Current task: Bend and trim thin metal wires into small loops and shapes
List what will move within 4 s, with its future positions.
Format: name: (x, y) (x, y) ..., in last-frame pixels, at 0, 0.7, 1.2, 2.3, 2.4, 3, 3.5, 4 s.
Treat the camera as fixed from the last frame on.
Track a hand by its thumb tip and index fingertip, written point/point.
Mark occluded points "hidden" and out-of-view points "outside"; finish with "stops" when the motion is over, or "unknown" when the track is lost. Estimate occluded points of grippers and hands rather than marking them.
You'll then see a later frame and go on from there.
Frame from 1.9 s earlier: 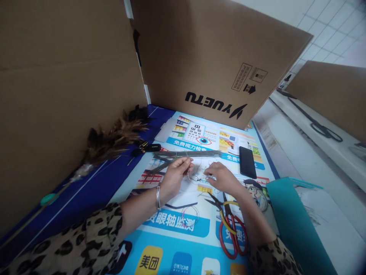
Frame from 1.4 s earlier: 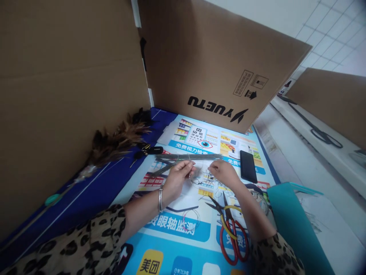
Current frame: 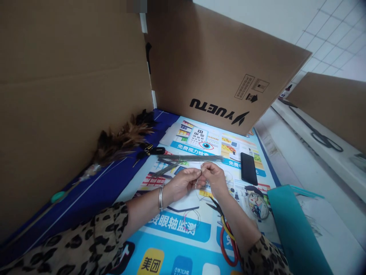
left hand: (201, 172)/(203, 176) (198, 167)/(200, 169) (199, 168)/(200, 169) (195, 165)/(197, 167) stops
right hand: (204, 169)/(204, 170) (200, 173)/(195, 178) (197, 178)/(195, 183) (194, 181)/(198, 188) (193, 182)/(196, 188) (195, 180)/(196, 186) (225, 182)/(227, 178) (232, 178)/(231, 179)

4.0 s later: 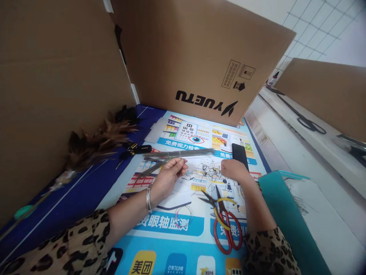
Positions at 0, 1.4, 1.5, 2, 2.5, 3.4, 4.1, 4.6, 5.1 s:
right hand: (224, 169)/(223, 170) (211, 167)/(210, 168) (213, 165)/(211, 166) (204, 169)/(203, 169) (204, 166)/(203, 167) (209, 167)/(209, 169) (217, 172)/(218, 171) (217, 174)/(214, 170) (217, 167)/(216, 167)

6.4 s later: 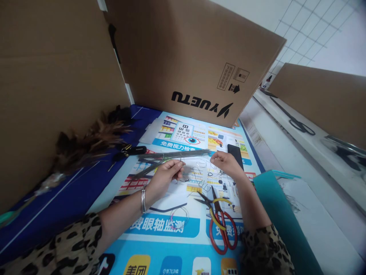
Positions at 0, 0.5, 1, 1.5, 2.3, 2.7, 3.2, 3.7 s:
left hand: (182, 164)/(184, 166) (186, 168)/(189, 170) (185, 166)/(187, 173) (180, 162)/(183, 165) (176, 160)/(178, 162) stops
right hand: (214, 160)/(213, 162) (201, 165)/(199, 161) (188, 175)/(184, 159) (188, 171)/(185, 165) (200, 170)/(196, 168) (193, 173)/(189, 174) (192, 177)/(187, 180) (216, 160)/(213, 161)

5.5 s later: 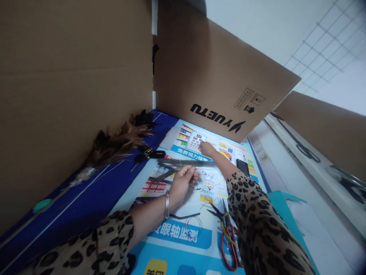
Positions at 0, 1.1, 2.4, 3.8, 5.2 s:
bunch of thin bent wires: (195, 175) (195, 175) (206, 179) (207, 183) (207, 184)
left hand: (196, 169)/(197, 171) (196, 170)/(196, 171) (207, 179)/(209, 179) (209, 182)/(208, 185) (208, 181)/(209, 182)

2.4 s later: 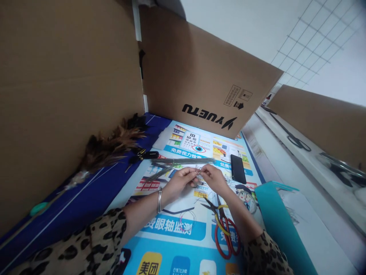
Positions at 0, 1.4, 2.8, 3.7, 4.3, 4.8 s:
bunch of thin bent wires: (197, 173) (198, 177) (197, 177) (192, 175) (193, 171) (190, 172)
left hand: (197, 173)/(200, 174) (199, 175)/(199, 179) (197, 174)/(198, 175) (195, 172)/(194, 170) (191, 167)/(191, 167) (190, 169)/(190, 168)
right hand: (203, 173)/(202, 173) (202, 173)/(200, 171) (196, 179)/(194, 175) (194, 184)/(193, 180) (201, 177)/(198, 169) (198, 180)/(195, 182)

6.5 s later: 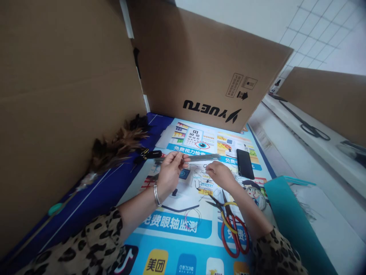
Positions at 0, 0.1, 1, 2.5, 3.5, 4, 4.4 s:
bunch of thin bent wires: (185, 160) (183, 158) (183, 159) (198, 175) (202, 181) stops
left hand: (183, 155)/(184, 155) (180, 154)/(182, 154) (181, 155)/(183, 156) (196, 168)/(199, 169) (203, 181)/(204, 187) stops
right hand: (208, 171)/(207, 171) (206, 175)/(205, 172) (207, 168)/(206, 170) (204, 177)/(200, 176) (204, 180)/(199, 179) (206, 174)/(205, 182) (209, 172)/(207, 180)

